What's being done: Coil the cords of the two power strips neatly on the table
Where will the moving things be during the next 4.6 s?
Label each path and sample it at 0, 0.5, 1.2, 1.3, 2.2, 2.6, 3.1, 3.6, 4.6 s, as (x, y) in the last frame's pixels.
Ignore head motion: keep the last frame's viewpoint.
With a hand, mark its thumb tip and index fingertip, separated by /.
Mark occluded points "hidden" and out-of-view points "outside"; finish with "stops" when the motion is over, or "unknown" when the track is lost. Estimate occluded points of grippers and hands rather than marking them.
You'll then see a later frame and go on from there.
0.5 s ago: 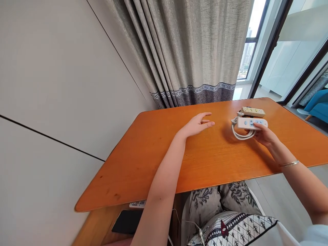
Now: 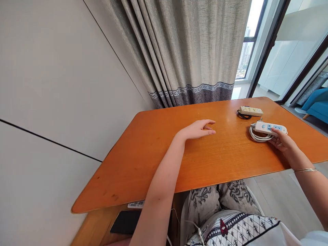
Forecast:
left hand: (215, 133)/(217, 124) (215, 134)/(217, 126) (215, 136)/(215, 128) (215, 136)/(215, 128) (215, 137)/(215, 129) (214, 136)/(214, 128) (208, 131)/(207, 125) (199, 128)/(195, 124) (204, 137)/(198, 129)

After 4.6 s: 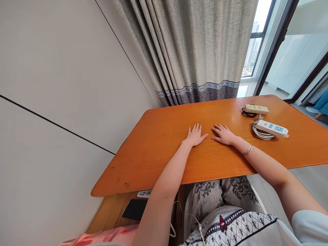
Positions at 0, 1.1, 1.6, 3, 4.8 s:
white power strip with blue sockets and white cord: (272, 128) (272, 128) (272, 128) hidden (231, 132)
left hand: (208, 134)/(202, 126) (208, 134)/(201, 126) (208, 134)/(201, 126) (208, 135)/(201, 126) (137, 130)/(146, 124)

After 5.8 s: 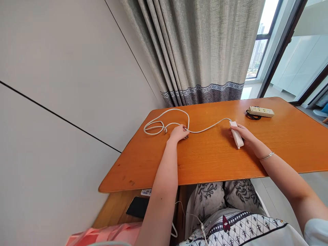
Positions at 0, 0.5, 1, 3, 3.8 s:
white power strip with blue sockets and white cord: (236, 135) (239, 135) (238, 135) (286, 124) (286, 124)
cream power strip with black cord: (261, 111) (261, 111) (261, 111) hidden (219, 101)
left hand: (188, 132)/(188, 129) (152, 122)/(149, 124) (164, 122)/(164, 121) (168, 122)/(170, 125) (204, 130)/(211, 124)

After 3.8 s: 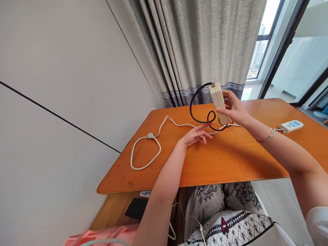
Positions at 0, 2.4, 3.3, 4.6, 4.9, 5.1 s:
white power strip with blue sockets and white cord: (292, 126) (292, 126) (292, 126) (246, 135) (239, 135) (233, 138)
cream power strip with black cord: (219, 103) (289, 129) (309, 136) (261, 144) (258, 146) (249, 146)
left hand: (204, 132)/(211, 126) (178, 122)/(180, 123) (205, 138)/(206, 121) (227, 139)/(226, 125) (237, 143)/(233, 141) (221, 132)/(216, 135)
right hand: (215, 110)/(216, 95) (278, 135)/(277, 124) (216, 137)/(213, 132) (159, 25)/(182, 25) unknown

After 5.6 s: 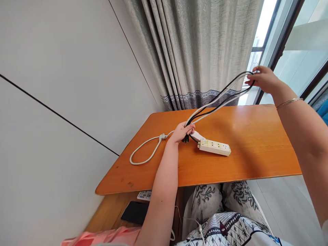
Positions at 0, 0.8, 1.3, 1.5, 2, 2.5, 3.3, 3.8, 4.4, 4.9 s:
white power strip with blue sockets and white cord: (198, 137) (193, 133) (193, 136) (193, 136) (192, 136) (190, 134) (191, 133) (195, 131) (208, 137) (210, 137)
cream power strip with black cord: (215, 147) (202, 153) (203, 155) (203, 155) (202, 155) (200, 153) (201, 152) (205, 153) (218, 159) (219, 160)
left hand: (194, 124)/(192, 129) (175, 111)/(176, 123) (179, 114)/(178, 125) (180, 114)/(178, 125) (181, 116)/(178, 125) (178, 115)/(176, 125) (176, 113)/(177, 122) (183, 112)/(186, 122) (177, 119)/(199, 125) (204, 131)/(202, 131)
right hand: (245, 78)/(252, 73) (231, 133)/(228, 131) (220, 133)/(220, 129) (219, 132)/(219, 124) (222, 129)/(227, 126) (229, 122)/(231, 121) (232, 132)/(232, 134) (217, 151)/(222, 150) (195, 106)/(199, 111) (199, 107)/(203, 109)

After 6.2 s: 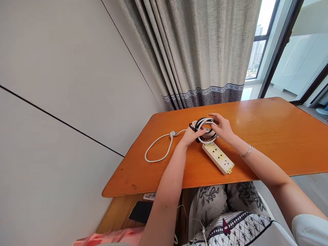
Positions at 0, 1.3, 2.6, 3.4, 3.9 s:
white power strip with blue sockets and white cord: (208, 135) (212, 128) (225, 138) (222, 145) (217, 149)
cream power strip with black cord: (218, 157) (222, 156) (229, 175) (223, 176) (209, 174)
left hand: (208, 131)/(202, 129) (209, 128)/(210, 128) (217, 134)/(215, 136) (207, 133)/(210, 135) (194, 121)/(198, 127)
right hand: (211, 125)/(207, 116) (211, 122)/(218, 112) (214, 126)/(211, 121) (210, 127)/(206, 126) (208, 141)/(200, 117)

